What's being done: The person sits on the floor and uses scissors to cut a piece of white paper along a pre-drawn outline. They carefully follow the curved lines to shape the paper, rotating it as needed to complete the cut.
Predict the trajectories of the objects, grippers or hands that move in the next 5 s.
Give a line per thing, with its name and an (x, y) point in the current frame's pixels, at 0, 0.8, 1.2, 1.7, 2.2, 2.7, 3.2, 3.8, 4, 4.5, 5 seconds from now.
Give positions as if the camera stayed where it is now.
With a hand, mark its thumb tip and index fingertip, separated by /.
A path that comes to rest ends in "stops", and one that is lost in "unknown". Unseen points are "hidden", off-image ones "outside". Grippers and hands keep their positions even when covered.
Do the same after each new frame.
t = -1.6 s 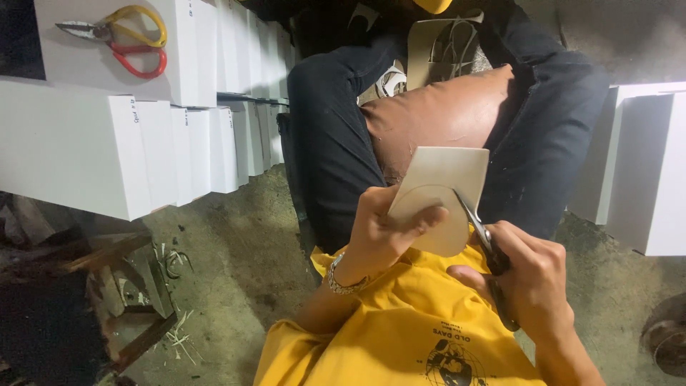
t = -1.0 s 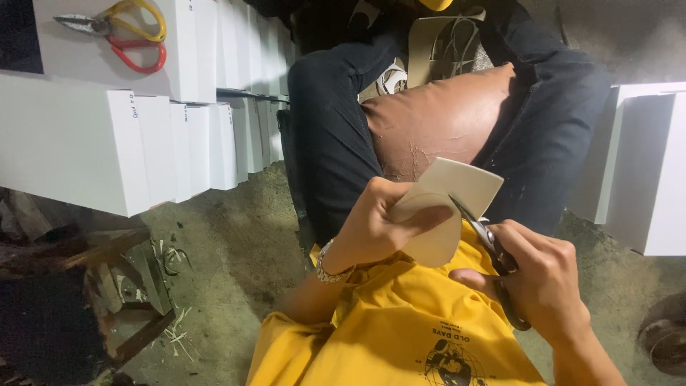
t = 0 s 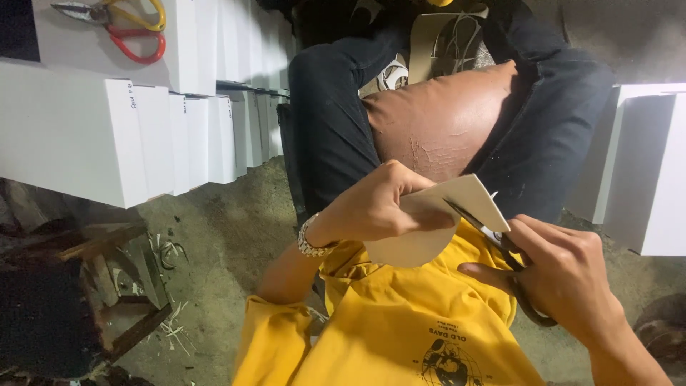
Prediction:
black-handled scissors: (504, 249) (492, 240) (492, 243) (498, 249) (499, 255) (501, 255) (505, 250) (509, 250) (510, 249) (510, 246) (510, 243)
white insole sheet: (429, 220) (413, 195) (385, 202) (385, 204) (374, 195) (374, 193) (370, 185) (372, 178) (375, 174) (381, 170) (385, 169)
small beige curved offcut: hidden hidden hidden hidden (501, 213) (502, 206) (500, 200) (496, 199) (489, 187) (482, 179) (468, 171)
left hand: (449, 228)/(455, 222) (443, 242)/(437, 212) (456, 215)/(456, 193) (459, 219)/(458, 198) (446, 234)/(447, 193) (441, 215)/(449, 219) (420, 195)/(458, 220) (421, 197)/(458, 225) (418, 196)/(455, 228) (440, 226)/(458, 227) (440, 233)/(451, 216)
right hand: (461, 270)/(523, 258) (448, 255)/(474, 225) (450, 260)/(478, 217) (454, 269)/(486, 230) (455, 275)/(490, 247) (460, 288)/(482, 221) (464, 289)/(493, 240) (464, 284)/(519, 259) (465, 278)/(519, 260) (468, 277)/(518, 255) (465, 268)/(518, 252)

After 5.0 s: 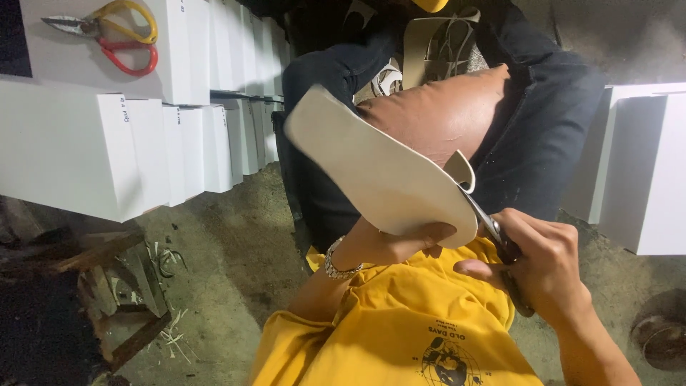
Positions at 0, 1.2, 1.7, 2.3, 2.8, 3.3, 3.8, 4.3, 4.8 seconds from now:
black-handled scissors: (502, 242) (529, 163) (589, 23) (525, 45) (565, 26) (557, 23) (568, 95) (442, 206) (444, 171)
white insole sheet: (377, 172) (403, 152) (443, 59) outside outside outside outside outside hidden
white sheet with traced outline and dangling strip: hidden hidden hidden hidden hidden (448, 32) (451, 121) (353, 215) (388, 152)
small beige curved offcut: (461, 170) hidden (431, 141) stops
left hand: (434, 234)/(444, 217) (365, 135)/(358, 116) (378, 84)/(377, 67) outside (395, 42)/(390, 45) (416, 34)/(422, 24) (387, 156)/(375, 134) (313, 191)/(317, 134) (380, 213)/(388, 179)
right hand: (458, 269)/(509, 251) (499, 161)/(501, 178) (563, 9)/(553, 27) (505, 35)/(504, 39) (577, 5)/(541, 7) (571, 7)/(534, 4) (547, 86)/(534, 76) (410, 226)/(416, 218) (399, 179)/(411, 167)

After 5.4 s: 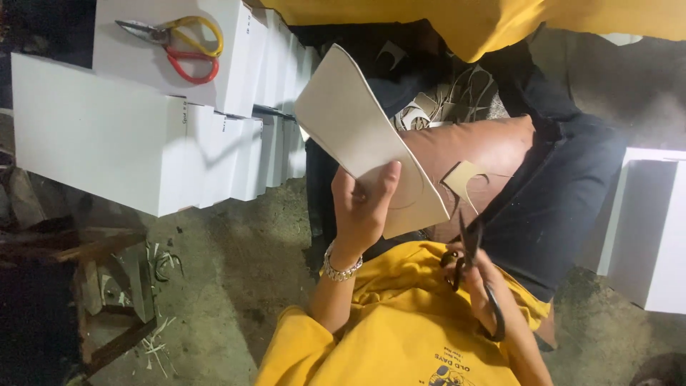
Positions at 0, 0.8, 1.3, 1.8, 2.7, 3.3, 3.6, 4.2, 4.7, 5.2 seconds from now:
black-handled scissors: (472, 268) (477, 264) (478, 269) (484, 271) (497, 274) (491, 274) (493, 273) (499, 277) (501, 275) (493, 271)
white sheet with traced outline and dangling strip: (370, 142) (394, 153) (414, 171) (413, 172) (434, 178) (417, 149) (421, 155) (433, 171) (436, 169) (435, 143)
left hand: (396, 175)/(374, 145) (439, 207)/(395, 156) (444, 210)/(408, 171) (457, 225)/(437, 190) (469, 241)/(466, 207) (462, 220)/(438, 205) (460, 218)/(434, 194) (474, 230)/(460, 202) (477, 236)/(465, 212) (457, 199)/(441, 193)
right hand: (477, 265)/(452, 249) (456, 271)/(452, 253) (453, 282)/(463, 265) (455, 291)/(460, 255) (465, 282)/(493, 281) (457, 288)/(482, 276) (456, 283)/(498, 286) (461, 284)/(501, 285) (465, 286)/(498, 277) (456, 284)/(496, 285)

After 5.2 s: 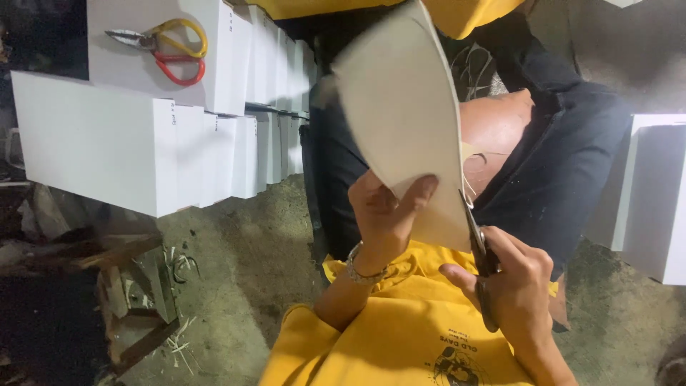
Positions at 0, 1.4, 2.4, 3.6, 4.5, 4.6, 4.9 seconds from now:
black-handled scissors: (480, 255) (480, 255) (492, 254) (505, 253) (511, 251) (515, 248) (520, 249)
white sheet with traced outline and dangling strip: (407, 129) (401, 141) (411, 148) (425, 152) (432, 159) (436, 163) (439, 165)
left hand: (433, 184)/(419, 179) (441, 195)/(426, 177) (455, 204)/(443, 185) (462, 185)/(419, 152) (469, 199)/(430, 151) (473, 208)/(422, 159) (473, 214)/(420, 163)
right hand: (441, 271)/(486, 270) (438, 261)/(488, 267) (447, 254)/(502, 266) (458, 257)/(499, 245) (464, 260)/(510, 253) (466, 258)/(507, 236) (469, 254)/(530, 266)

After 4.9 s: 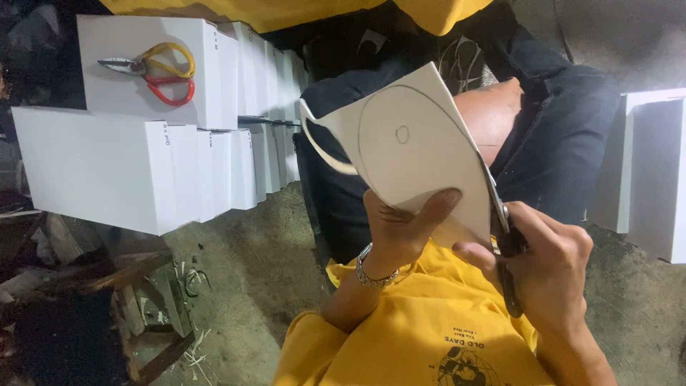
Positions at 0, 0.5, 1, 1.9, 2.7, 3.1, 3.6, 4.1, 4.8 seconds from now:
white sheet with traced outline and dangling strip: (420, 161) (429, 171) (428, 189) (433, 196) (432, 203) (433, 208) (430, 214) (434, 216) (428, 222)
left hand: (457, 207)/(401, 161) (462, 214)/(433, 167) (445, 204)/(408, 161) (451, 212)/(430, 165) (450, 211)/(436, 176) (451, 215)/(439, 179) (447, 221)/(445, 197) (450, 214)/(441, 191) (442, 232)/(436, 212)
right hand: (456, 247)/(519, 254) (461, 247)/(524, 255) (459, 264)/(497, 240) (464, 260)/(526, 259) (459, 261)/(506, 250) (460, 259)/(511, 254) (462, 265)/(510, 251) (457, 261)/(504, 251) (463, 272)/(517, 256)

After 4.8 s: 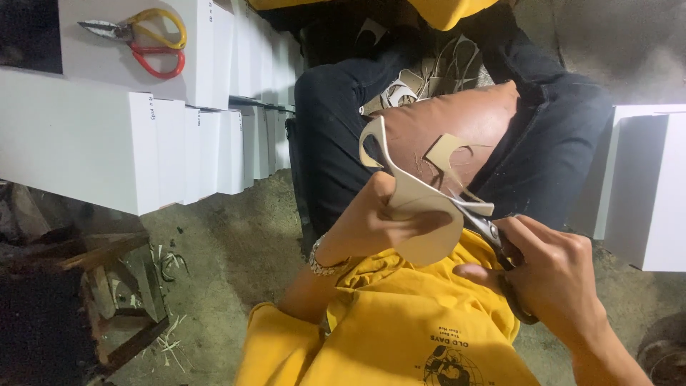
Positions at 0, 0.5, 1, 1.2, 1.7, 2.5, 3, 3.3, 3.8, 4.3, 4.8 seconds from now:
black-handled scissors: (499, 247) (506, 249) (509, 247) (512, 238) (494, 238) (474, 245) (480, 251) (484, 250) (490, 254) (492, 254) (499, 252)
white sheet with traced outline and dangling strip: (427, 220) (422, 223) (426, 221) (417, 221) (409, 230) (393, 188) (381, 193) (386, 185) (382, 182) (369, 185) (377, 180)
left hand: (441, 231)/(435, 211) (444, 237)/(428, 228) (431, 236)/(400, 227) (347, 197)/(393, 197) (359, 270)/(406, 232) (462, 239)/(446, 211) (460, 233)/(442, 215) (458, 220)/(436, 206) (439, 222)/(401, 173) (445, 230)/(408, 194) (454, 240)/(423, 182)
right hand: (457, 271)/(511, 258) (462, 271)/(524, 265) (463, 267)/(521, 259) (469, 259)/(521, 253) (449, 250)/(499, 251) (433, 265)/(462, 236) (440, 272)/(477, 253) (440, 266)/(481, 255) (446, 272)/(499, 264) (446, 270)/(497, 261) (457, 273)/(490, 237)

